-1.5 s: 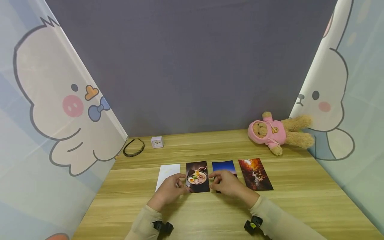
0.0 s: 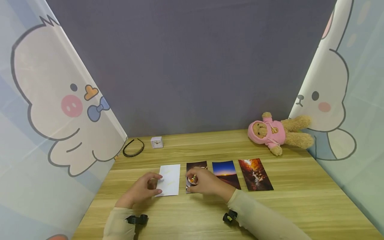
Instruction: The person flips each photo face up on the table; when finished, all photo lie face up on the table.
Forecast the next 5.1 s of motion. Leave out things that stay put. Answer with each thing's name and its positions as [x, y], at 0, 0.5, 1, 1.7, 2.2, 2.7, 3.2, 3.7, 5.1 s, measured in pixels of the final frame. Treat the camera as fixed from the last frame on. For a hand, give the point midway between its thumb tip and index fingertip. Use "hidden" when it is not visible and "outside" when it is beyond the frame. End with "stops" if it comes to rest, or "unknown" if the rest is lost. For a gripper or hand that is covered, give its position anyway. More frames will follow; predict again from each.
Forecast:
pink sky photo with silhouettes: [168, 180] [168, 180] [168, 180] [168, 180] [168, 180] [169, 180] [169, 178] [169, 175] [164, 173]
left hand: [158, 188] [158, 189] [159, 193] [160, 194] [161, 193] [161, 193] [160, 192] [159, 189] [156, 181]
right hand: [185, 188] [178, 190] [175, 194] [174, 198] [173, 198] [173, 198] [174, 196] [174, 193] [172, 175]

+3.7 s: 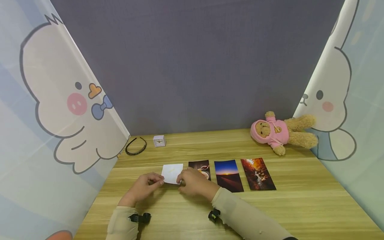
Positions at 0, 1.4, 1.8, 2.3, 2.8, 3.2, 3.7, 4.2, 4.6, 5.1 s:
pink sky photo with silhouettes: [172, 174] [166, 172] [166, 171] [165, 169] [165, 167] [166, 167] [167, 163] [168, 163] [169, 174] [170, 177]
left hand: [161, 187] [158, 179] [155, 180] [155, 180] [155, 178] stops
right hand: [176, 191] [174, 173] [174, 169] [175, 167] [175, 169] [176, 172] [176, 170] [179, 162] [179, 160] [177, 166]

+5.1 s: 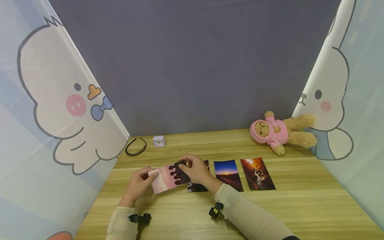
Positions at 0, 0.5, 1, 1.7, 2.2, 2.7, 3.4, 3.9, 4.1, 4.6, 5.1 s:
pink sky photo with silhouettes: [170, 177] [167, 174] [162, 167] [161, 161] [162, 161] [164, 160] [166, 162] [167, 166] [168, 168] [170, 172] [170, 176]
right hand: [177, 166] [178, 166] [178, 167] [175, 171] [174, 172] [174, 173] [174, 170] [175, 174] [175, 176] [178, 181] [178, 184]

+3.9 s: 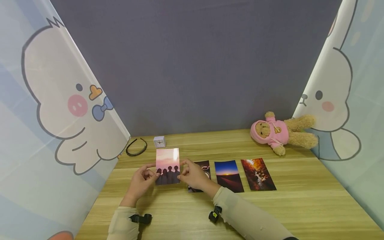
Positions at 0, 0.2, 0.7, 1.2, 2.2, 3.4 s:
pink sky photo with silhouettes: [168, 166] [169, 168] [170, 172] [170, 176] stops
left hand: [155, 173] [156, 174] [158, 179] [157, 182] [158, 184] [158, 180]
right hand: [176, 174] [176, 177] [179, 181] [178, 184] [179, 184] [185, 177]

